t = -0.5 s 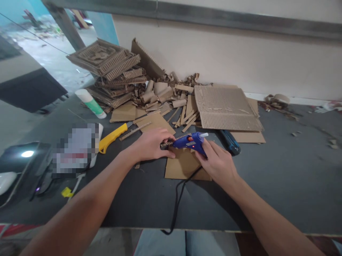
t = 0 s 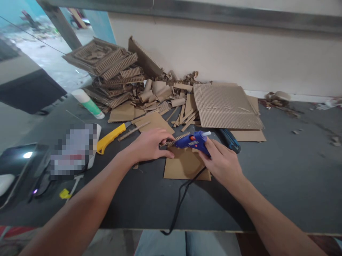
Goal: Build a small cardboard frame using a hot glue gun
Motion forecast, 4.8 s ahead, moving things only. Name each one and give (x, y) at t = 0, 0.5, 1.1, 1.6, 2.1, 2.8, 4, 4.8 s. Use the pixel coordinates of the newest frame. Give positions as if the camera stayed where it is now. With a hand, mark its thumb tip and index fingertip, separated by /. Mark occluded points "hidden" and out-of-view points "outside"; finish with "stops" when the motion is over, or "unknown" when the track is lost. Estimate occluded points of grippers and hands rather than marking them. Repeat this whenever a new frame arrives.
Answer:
blue hot glue gun: (195, 142) (200, 142) (206, 143) (213, 141) (220, 139) (231, 138) (231, 128) (217, 134)
thin corrugated cardboard strip: (176, 139) (178, 139) (178, 139) (178, 139) (178, 139) (178, 139) (175, 138) (186, 145)
left hand: (174, 157)/(174, 142) (174, 156)/(175, 143) (175, 156)/(174, 143) (175, 156)/(175, 143) (175, 155)/(174, 143) (175, 156)/(174, 142) (168, 142)/(168, 141) (180, 150)/(178, 148)
right hand: (203, 148)/(199, 136) (209, 148)/(205, 139) (215, 147)/(211, 139) (225, 147)/(218, 138) (232, 146)/(226, 136) (241, 143)/(237, 135) (223, 136)/(230, 127) (206, 145)/(212, 141)

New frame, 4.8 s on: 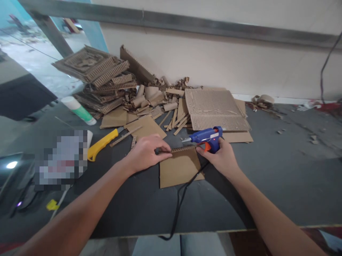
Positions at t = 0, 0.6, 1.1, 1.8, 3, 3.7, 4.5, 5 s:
blue hot glue gun: (207, 137) (201, 140) (200, 140) (197, 140) (195, 142) (185, 149) (194, 148) (210, 129)
left hand: (172, 154)/(170, 152) (172, 152)/(171, 153) (171, 152)/(169, 154) (172, 155)/(170, 152) (168, 152)/(167, 153) (167, 154)/(166, 154) (169, 149)/(169, 148) (169, 132)/(168, 129)
right hand: (197, 148)/(203, 144) (196, 149)/(200, 146) (195, 148)/(201, 148) (192, 147)/(198, 146) (190, 150)/(196, 148) (187, 152)/(185, 150) (197, 151)/(194, 149) (195, 138)/(207, 140)

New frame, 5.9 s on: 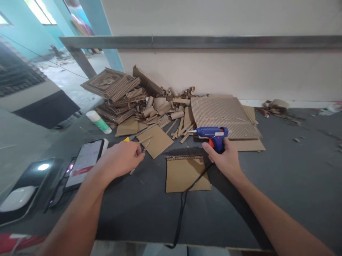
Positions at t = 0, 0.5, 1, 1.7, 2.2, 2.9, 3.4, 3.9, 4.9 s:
blue hot glue gun: (212, 135) (196, 149) (195, 151) (201, 145) (198, 149) (216, 135) (211, 136) (210, 137) (197, 147)
flat rectangular cardboard base: (187, 174) (187, 174) (187, 174) (187, 174) (187, 174) (188, 175) (187, 174) (187, 174) (190, 165)
thin corrugated cardboard strip: (137, 159) (163, 145) (169, 147) (177, 153) (173, 153) (189, 161) (188, 157) (179, 146) (177, 145)
left hand: (144, 154)/(138, 160) (167, 147)/(163, 148) (169, 151)/(170, 145) (169, 158)/(174, 157) (164, 153)/(166, 150) (180, 160)/(183, 158) (180, 159)/(183, 152) (170, 152)/(177, 153) (171, 153)/(174, 153)
right hand: (204, 144)/(211, 145) (195, 156)/(202, 148) (199, 157)/(201, 150) (200, 152)/(207, 150) (201, 155)/(205, 151) (210, 142)/(215, 145) (207, 144)/(212, 145) (207, 144)/(212, 145) (199, 154)/(204, 152)

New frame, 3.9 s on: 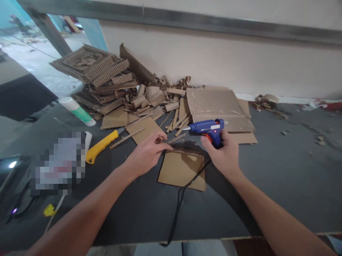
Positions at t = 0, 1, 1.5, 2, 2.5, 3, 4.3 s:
blue hot glue gun: (207, 130) (192, 141) (190, 142) (188, 143) (189, 143) (193, 141) (204, 136)
flat rectangular cardboard base: (182, 169) (185, 160) stops
thin corrugated cardboard strip: (185, 152) hidden hidden hidden hidden hidden (181, 142)
right hand: (204, 137)/(209, 139) (194, 148)/(199, 146) (191, 148)/(196, 146) (193, 148)/(193, 142) (196, 148)/(194, 140) (201, 147)/(198, 136) (209, 142)/(210, 135)

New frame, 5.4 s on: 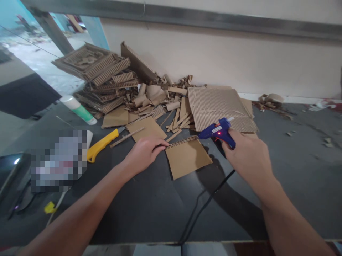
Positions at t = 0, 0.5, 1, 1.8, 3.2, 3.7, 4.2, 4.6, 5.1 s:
blue hot glue gun: (218, 132) (228, 122) (210, 127) (206, 130) (201, 132) (201, 132) (203, 131) (211, 132) (211, 132)
flat rectangular cardboard base: (188, 157) (186, 160) (181, 158) (181, 157) (181, 157) (181, 157) (182, 158) (180, 154) (180, 155)
thin corrugated cardboard strip: (171, 138) (171, 138) (170, 138) (181, 146) (179, 143) stops
left hand: (164, 146)/(169, 146) (163, 146)/(168, 147) (159, 144)/(160, 142) (167, 147)/(166, 147) (167, 144)/(166, 142) (165, 143)/(168, 145) (168, 146)/(169, 143) (166, 145)/(171, 138) (168, 145)/(168, 139)
right hand: (225, 140)/(225, 134) (222, 132)/(229, 131) (206, 136)/(208, 130) (197, 142)/(205, 137) (194, 142)/(202, 138) (194, 141)/(202, 137) (195, 141)/(201, 134) (195, 143)/(205, 138) (196, 142)/(205, 137)

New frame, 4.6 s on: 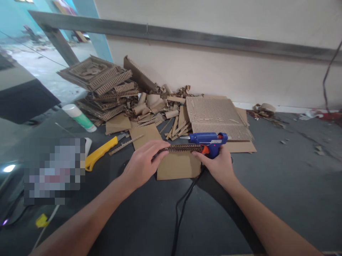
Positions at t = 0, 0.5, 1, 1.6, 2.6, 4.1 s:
flat rectangular cardboard base: (179, 163) (179, 164) (179, 164) (179, 164) (178, 165) (180, 153)
thin corrugated cardboard strip: (181, 146) (180, 147) (180, 147) (180, 147) (179, 147) (168, 141)
thin corrugated cardboard strip: (181, 149) (180, 150) (180, 150) (180, 150) (179, 150) (169, 143)
left hand: (165, 153)/(170, 146) (167, 153)/(168, 147) (167, 153)/(167, 149) (170, 154)/(170, 146) (169, 151)/(167, 142) (169, 152)/(158, 154)
right hand: (194, 151)/(203, 146) (194, 151)/(204, 145) (194, 151)/(203, 146) (194, 151)/(204, 147) (193, 153)/(199, 153) (197, 148)/(204, 150)

